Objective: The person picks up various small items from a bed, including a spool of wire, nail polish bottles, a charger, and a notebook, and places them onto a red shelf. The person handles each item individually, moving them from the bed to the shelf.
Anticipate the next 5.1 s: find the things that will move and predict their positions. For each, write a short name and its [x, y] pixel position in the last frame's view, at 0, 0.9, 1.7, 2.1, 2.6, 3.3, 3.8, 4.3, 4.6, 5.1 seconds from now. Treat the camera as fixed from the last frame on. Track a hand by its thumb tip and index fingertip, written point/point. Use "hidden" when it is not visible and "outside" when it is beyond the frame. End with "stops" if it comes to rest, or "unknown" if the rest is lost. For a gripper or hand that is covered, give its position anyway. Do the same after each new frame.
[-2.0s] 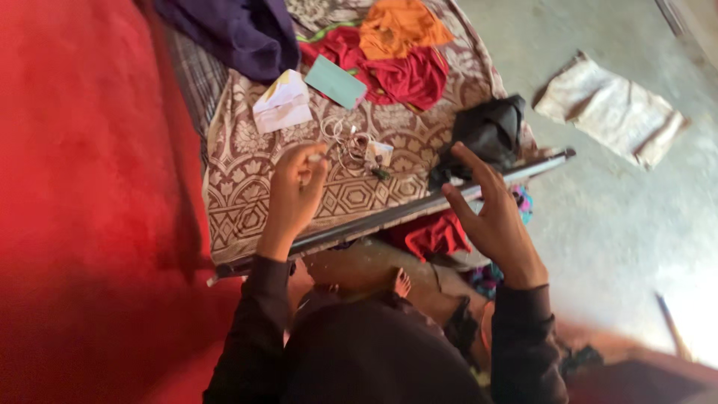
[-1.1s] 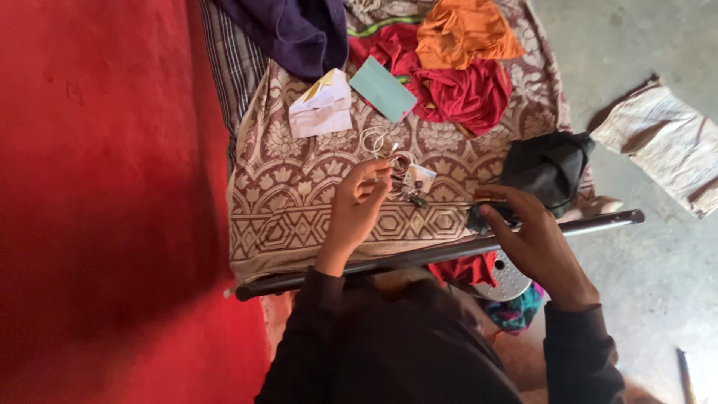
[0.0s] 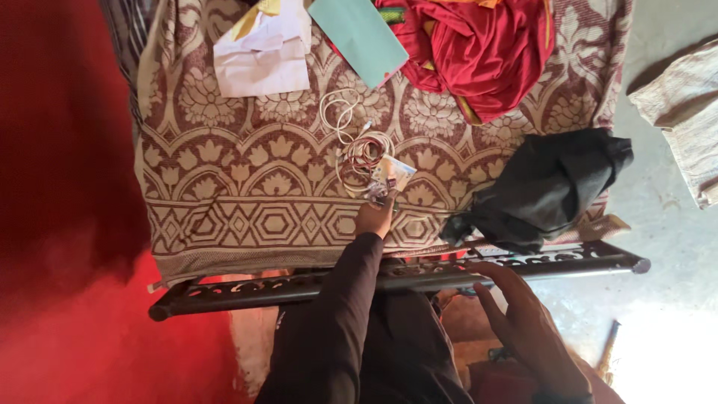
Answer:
green nail polish bottle with black cap: [380, 212] [333, 185] [342, 192] [346, 195] [342, 195] [342, 200] [362, 177] [400, 212] [411, 308] hidden
dark nail polish bottle with peach cap: [389, 176] [389, 176] [389, 176] [409, 190] [410, 191] [410, 203] [422, 227] [445, 277] [479, 313] outside
clear pinkish hair claw clip: [378, 192] [378, 192] [354, 200] hidden hidden hidden hidden hidden hidden hidden
left hand: [395, 200]/[383, 214] [363, 202]/[356, 192] [360, 203]/[352, 208] [336, 191]/[331, 200] [352, 195]/[343, 201] [344, 210]/[337, 198] [367, 202]/[366, 185] outside/[387, 366] unknown
right hand: [478, 289]/[475, 265] [409, 218]/[410, 211] [407, 213]/[409, 206] [399, 194]/[413, 186] [403, 195]/[412, 186] [414, 206]/[417, 202] [431, 239]/[429, 230] [458, 334]/[451, 321] outside/[492, 388] unknown

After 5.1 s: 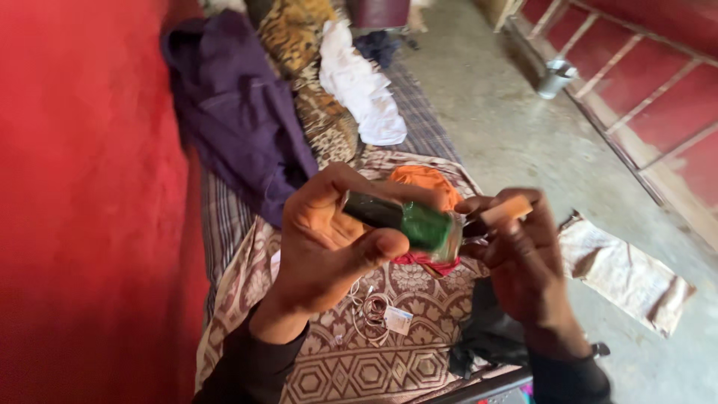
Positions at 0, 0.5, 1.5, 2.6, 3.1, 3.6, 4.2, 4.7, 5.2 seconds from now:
green nail polish bottle with black cap: [404, 221] [446, 257] outside hidden hidden hidden hidden hidden hidden
dark nail polish bottle with peach cap: [494, 219] [542, 308] outside hidden hidden hidden hidden hidden hidden
left hand: [395, 235]/[390, 205] [411, 270]/[446, 244] outside unknown
right hand: [509, 223]/[497, 206] [603, 350]/[522, 262] outside unknown

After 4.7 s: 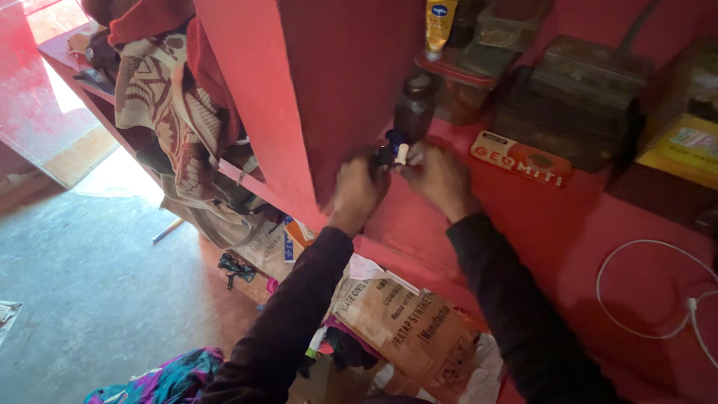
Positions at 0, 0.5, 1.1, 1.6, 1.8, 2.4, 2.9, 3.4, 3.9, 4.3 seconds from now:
green nail polish bottle with black cap: [384, 155] [452, 136] [464, 121] [464, 118] [465, 117] [450, 125] [450, 125] [450, 125] [450, 125] hidden
dark nail polish bottle with peach cap: [402, 157] [466, 126] [478, 128] [481, 125] [477, 125] [464, 129] [464, 129] [464, 129] [464, 129] hidden
left hand: [385, 165]/[378, 145] [439, 149]/[441, 131] [450, 129]/[451, 118] [453, 140]/[443, 135] [454, 138]/[441, 134] [444, 145]/[444, 137] [426, 128]/[423, 94] [222, 209]/[209, 189] outside outside
right hand: [399, 170]/[409, 160] [463, 141]/[470, 133] [463, 144]/[472, 132] [463, 142]/[475, 132] [461, 143]/[471, 134] [484, 142]/[481, 119] [443, 190]/[448, 97] [331, 331]/[282, 199] outside outside

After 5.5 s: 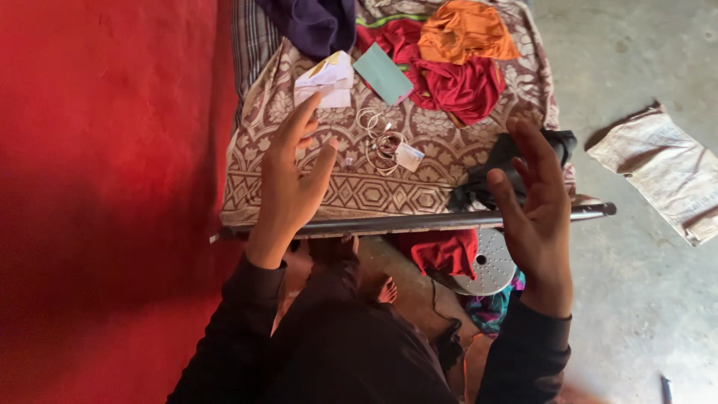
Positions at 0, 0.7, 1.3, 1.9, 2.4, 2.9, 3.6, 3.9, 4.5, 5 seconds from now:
clear pinkish hair claw clip: [349, 160] [349, 160] [336, 129] [358, 113] [383, 96] [407, 83] [380, 90] [382, 94] [384, 71] [410, 47]
left hand: [335, 143]/[318, 95] [330, 81]/[313, 51] [341, 116]/[337, 113] [335, 128]/[335, 122] [366, 82]/[366, 70] [394, 71]/[383, 46] [361, 73]/[371, 52] [371, 73]/[375, 51] [372, 64]/[374, 38] [394, 43]/[405, 23]
right hand: [490, 175]/[523, 122] [429, 95]/[434, 66] [396, 68]/[396, 51] [395, 77]/[393, 65] [388, 69]/[389, 53] [404, 52]/[399, 38] [394, 46]/outside [411, 39]/[416, 9] [420, 37]/[425, 13] [458, 47]/[458, 34]

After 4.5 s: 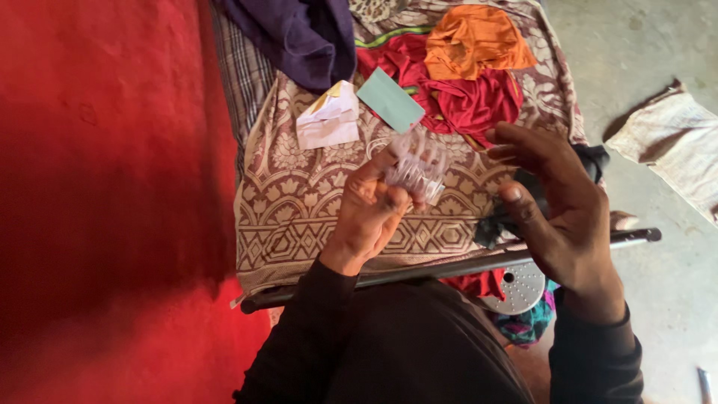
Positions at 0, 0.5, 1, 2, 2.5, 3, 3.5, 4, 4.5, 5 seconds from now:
clear pinkish hair claw clip: [416, 166] [471, 145] [705, 283] outside outside outside outside outside outside outside
left hand: [402, 196]/[406, 142] [443, 175]/[459, 127] [684, 251]/[704, 257] outside outside outside outside outside outside outside
right hand: [499, 191]/[504, 131] [578, 226]/[567, 175] outside outside outside outside outside outside outside outside

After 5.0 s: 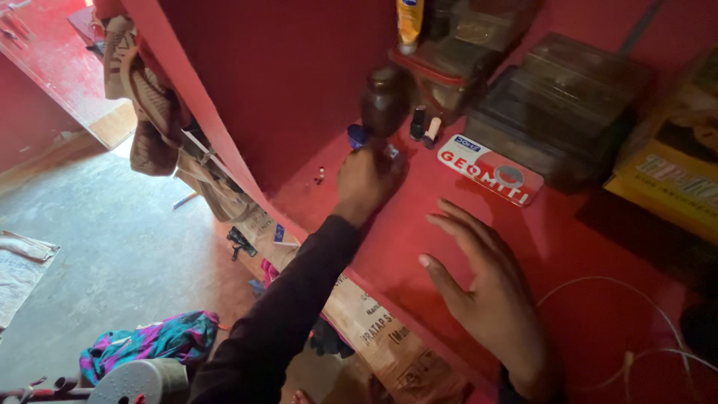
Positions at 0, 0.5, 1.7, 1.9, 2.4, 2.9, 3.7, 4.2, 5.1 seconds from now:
left hand: [402, 159]/[388, 147] [398, 151]/[386, 141] [390, 149]/[380, 151] [382, 145]/[377, 149] [386, 159]/[379, 153] [389, 160]/[373, 156] [390, 163]/[376, 144] [387, 161]/[377, 145] [388, 163]/[380, 150]
right hand: [425, 259]/[433, 216] [432, 264]/[446, 225] [433, 269]/[441, 235] [423, 267]/[433, 232] [425, 268]/[432, 235] [420, 268]/[428, 236] [417, 260]/[425, 231] [409, 253]/[415, 226] [408, 256]/[414, 229]

